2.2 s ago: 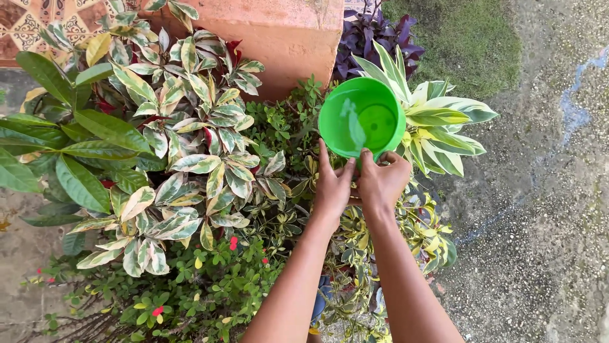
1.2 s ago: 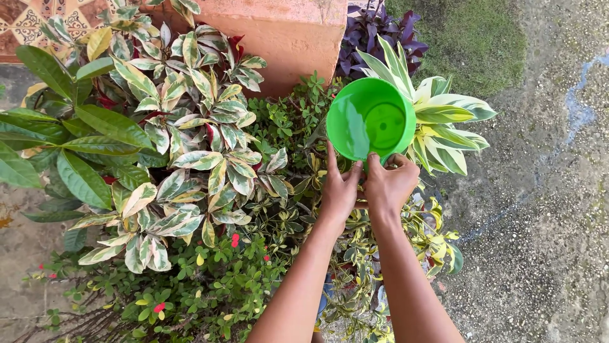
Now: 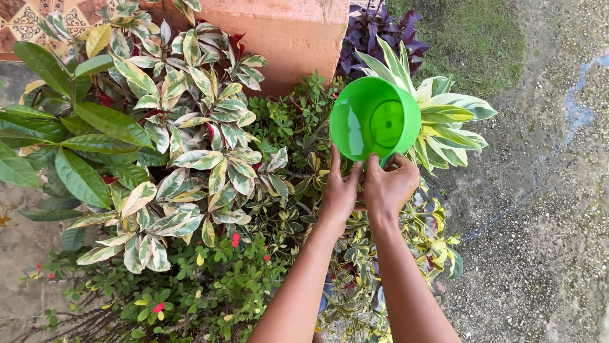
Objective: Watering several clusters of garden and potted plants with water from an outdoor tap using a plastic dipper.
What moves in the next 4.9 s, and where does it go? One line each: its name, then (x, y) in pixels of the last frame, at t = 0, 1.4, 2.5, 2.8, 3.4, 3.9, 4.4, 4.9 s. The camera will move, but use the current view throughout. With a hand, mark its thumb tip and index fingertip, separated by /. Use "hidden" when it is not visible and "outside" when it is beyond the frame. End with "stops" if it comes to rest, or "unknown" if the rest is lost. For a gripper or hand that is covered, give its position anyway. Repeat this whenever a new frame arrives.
green plastic dipper: (375, 120) (369, 118) (367, 110) (368, 107) (363, 97) (359, 97) stops
left hand: (362, 165)/(330, 144) (353, 164)/(327, 142) (352, 154)/(328, 136) (352, 151)/(329, 134) (347, 142)/(324, 126) (344, 140)/(325, 125) (347, 143)/(329, 129) (344, 142)/(327, 123)
right hand: (375, 154)/(375, 169) (366, 150)/(367, 156) (363, 143)/(368, 149) (364, 140)/(366, 146) (359, 129)/(363, 137) (355, 132)/(363, 146) stops

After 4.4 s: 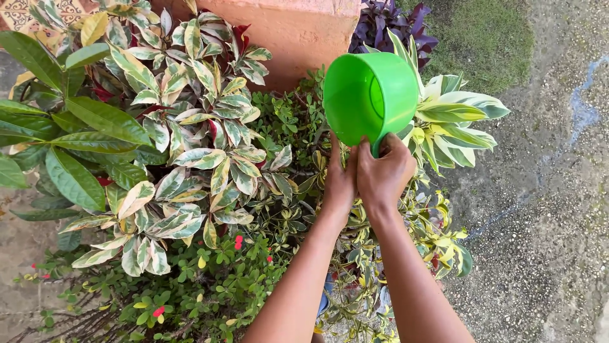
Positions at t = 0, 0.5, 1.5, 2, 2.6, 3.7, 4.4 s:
green plastic dipper: (371, 100) (368, 99) (364, 92) (363, 91) (361, 85) (358, 79) (356, 80)
left hand: (355, 145)/(335, 128) (353, 144)/(334, 123) (349, 139)/(330, 120) (349, 139)/(330, 120) (346, 136)/(331, 116) (346, 129)/(328, 111) (342, 136)/(327, 121)
right hand: (367, 137)/(375, 151) (364, 136)/(372, 151) (360, 131)/(368, 145) (357, 133)/(367, 149) (354, 129)/(365, 147) (350, 127)/(360, 139) (346, 130)/(358, 144)

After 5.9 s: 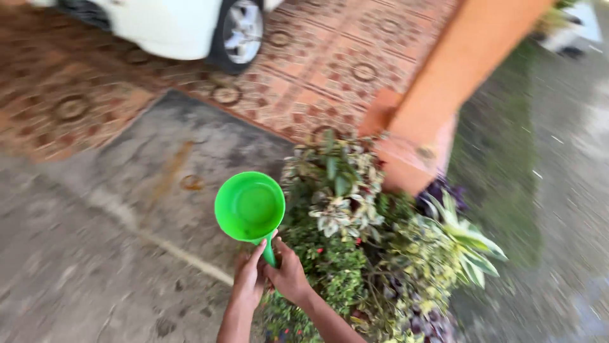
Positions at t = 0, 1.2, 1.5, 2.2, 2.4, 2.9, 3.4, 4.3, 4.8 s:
green plastic dipper: (250, 209) outside outside hidden hidden hidden hidden hidden hidden
left hand: (265, 242)/(272, 235) outside outside unknown

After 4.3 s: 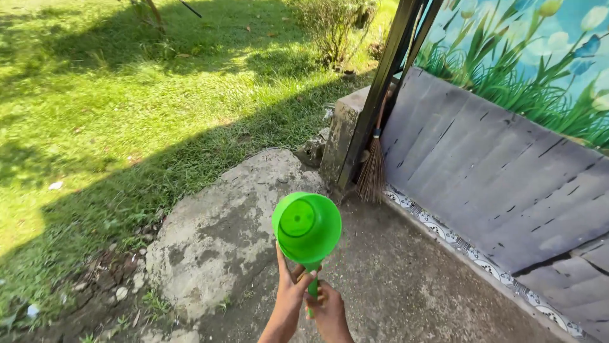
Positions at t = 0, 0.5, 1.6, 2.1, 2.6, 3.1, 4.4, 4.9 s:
green plastic dipper: (306, 230) (305, 162) (291, 93) (303, 125) (316, 130) (317, 125) stops
left hand: (313, 273)/(280, 242) (310, 183)/(289, 171) (291, 101)/(280, 101) (305, 131)/(292, 131) (318, 137)/(305, 134) (317, 131)/(306, 127) stops
right hand: (303, 295)/(307, 288) (304, 207)/(306, 204) (315, 92)/(318, 92) (327, 122)/(323, 125) (325, 118)/(328, 120) (325, 115)/(329, 117) (329, 119)/(326, 128) (329, 127)/(327, 126)

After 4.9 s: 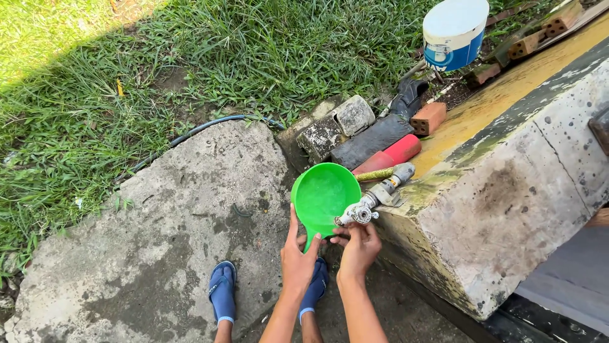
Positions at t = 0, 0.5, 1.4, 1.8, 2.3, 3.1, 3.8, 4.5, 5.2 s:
green plastic dipper: (325, 201) (324, 206) (319, 199) (322, 202) (315, 206) (324, 216) (326, 217) stops
left hand: (319, 235)/(286, 205) (317, 239)/(286, 209) (312, 229)/(280, 202) (315, 235)/(283, 207) (308, 241)/(275, 214) (315, 208)/(305, 183) (301, 213)/(289, 190) (304, 217)/(292, 193) (301, 222)/(295, 199)
right hand: (353, 223)/(350, 216) (344, 234)/(341, 229) (283, 290)/(282, 284) (335, 220)/(351, 203) (336, 215)/(333, 207) (350, 219)/(339, 212) (354, 222)/(343, 215) stops

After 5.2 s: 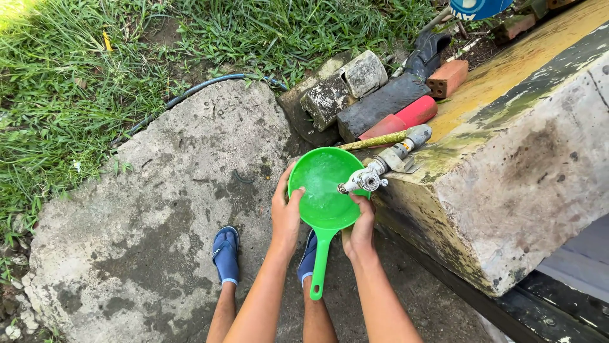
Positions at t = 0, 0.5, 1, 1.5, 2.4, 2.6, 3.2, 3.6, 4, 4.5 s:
left hand: (301, 190)/(294, 165) (302, 191)/(292, 167) (300, 200)/(292, 170) (300, 205)/(294, 169) (298, 207)/(292, 169) stops
right hand: (355, 195)/(350, 185) (355, 196)/(351, 185) (355, 197)/(350, 189) (357, 194)/(350, 186) (355, 192)/(353, 180) (355, 189)/(352, 179) (335, 186)/(341, 176) (346, 192)/(350, 181) (339, 191)/(345, 180) (348, 193)/(348, 182)

